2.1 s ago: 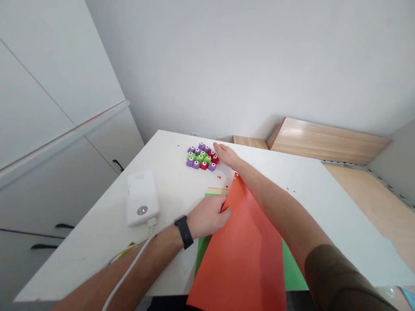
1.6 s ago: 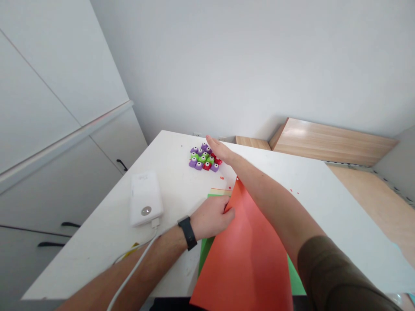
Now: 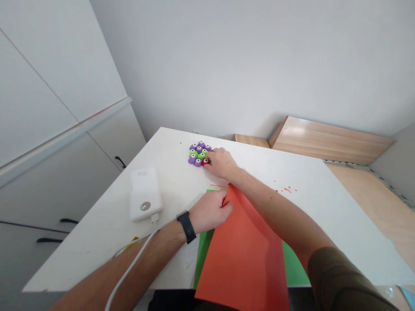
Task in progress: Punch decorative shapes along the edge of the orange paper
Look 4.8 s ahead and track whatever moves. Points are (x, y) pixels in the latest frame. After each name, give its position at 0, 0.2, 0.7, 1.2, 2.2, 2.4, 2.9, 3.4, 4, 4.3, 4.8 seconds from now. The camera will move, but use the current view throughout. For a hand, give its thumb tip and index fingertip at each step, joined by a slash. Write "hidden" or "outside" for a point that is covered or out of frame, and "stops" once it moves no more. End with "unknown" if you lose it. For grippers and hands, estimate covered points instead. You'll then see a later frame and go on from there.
orange paper sheet: (244, 244) (245, 243) (246, 228) (247, 211) (239, 197) stops
red craft punch: (206, 162) (206, 162) (244, 152) (285, 174) (278, 179) (276, 178) (278, 178) (274, 179) stops
left hand: (231, 204)/(228, 209) (231, 203)/(227, 209) (230, 199)/(228, 205) (233, 191)/(228, 195) (225, 182)/(222, 177) stops
right hand: (205, 164)/(208, 161) (205, 163)/(206, 160) (242, 155)/(249, 151) (281, 177)/(281, 169) (280, 175)/(277, 173) (278, 175)/(274, 173) (280, 175)/(276, 175) (276, 176)/(272, 176) (274, 182)/(269, 177) (274, 183)/(270, 177) (273, 185)/(269, 181)

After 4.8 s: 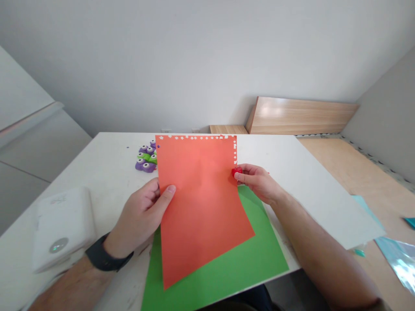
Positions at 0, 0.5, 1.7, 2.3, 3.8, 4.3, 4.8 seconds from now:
red craft punch: (236, 172) (236, 171) (237, 171) (236, 169) (239, 169) (243, 166) (246, 172)
right hand: (235, 176)/(234, 172) (236, 172)/(234, 170) (234, 172)/(234, 171) (236, 169)/(234, 170) (243, 167)/(237, 167) (246, 164)/(241, 164) (244, 167)/(243, 170)

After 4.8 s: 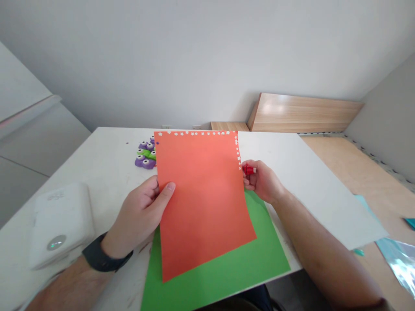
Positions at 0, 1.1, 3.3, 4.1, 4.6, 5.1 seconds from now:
orange paper sheet: (202, 196) (202, 197) (200, 196) (200, 195) (200, 195) (205, 204)
red craft punch: (249, 171) hidden (272, 160) (275, 160) (281, 156) (278, 159)
left hand: (177, 186)/(180, 178) (177, 185)/(180, 178) (175, 184)/(177, 181) (174, 185)/(177, 181) (175, 185)/(178, 179) (183, 187)/(180, 194)
right hand: (247, 165)/(245, 169) (241, 164)/(244, 170) (273, 157)/(273, 156) (278, 158)/(276, 158) (284, 154)/(281, 154) (280, 152)/(279, 152)

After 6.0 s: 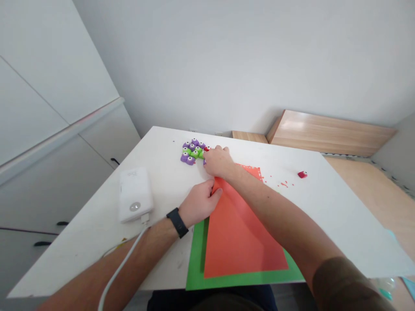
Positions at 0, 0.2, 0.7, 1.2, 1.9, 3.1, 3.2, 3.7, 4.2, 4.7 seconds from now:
orange paper sheet: (240, 216) (240, 217) (240, 208) (236, 195) (234, 194) stops
purple craft punch: (205, 162) (204, 160) (266, 161) (274, 173) (269, 176) (269, 177) stops
left hand: (223, 190)/(220, 196) (223, 189)/(221, 196) (223, 187)/(221, 194) (219, 180)/(218, 179) (218, 180)/(217, 177) (218, 180)/(216, 180) (218, 180)/(216, 179) (218, 181)/(216, 180) (219, 180)/(217, 176) (218, 181)/(217, 176)
right hand: (205, 164)/(207, 161) (204, 160)/(206, 156) (265, 161)/(272, 160) (272, 174)/(272, 169) (270, 173)/(267, 173) (271, 174)/(268, 175) (271, 174)/(268, 175) (270, 175)/(267, 175) (266, 179)/(263, 174) (267, 181)/(264, 177)

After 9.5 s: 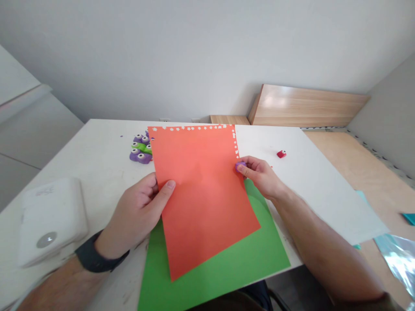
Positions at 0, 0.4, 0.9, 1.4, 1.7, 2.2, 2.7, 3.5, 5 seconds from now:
orange paper sheet: (200, 192) (199, 191) (197, 190) (197, 190) (198, 191) (197, 190) (197, 191) hidden (203, 207)
purple craft punch: (240, 166) (238, 168) (242, 163) (275, 149) (271, 159) (274, 152) (278, 159) hidden (280, 161)
right hand: (236, 167)/(235, 166) (236, 168)/(234, 166) (243, 161)/(239, 163) (268, 148)/(271, 147) (271, 156)/(274, 155) (270, 153)/(273, 149) (283, 157)/(282, 156) (272, 148)/(272, 148) (237, 152)/(238, 145)

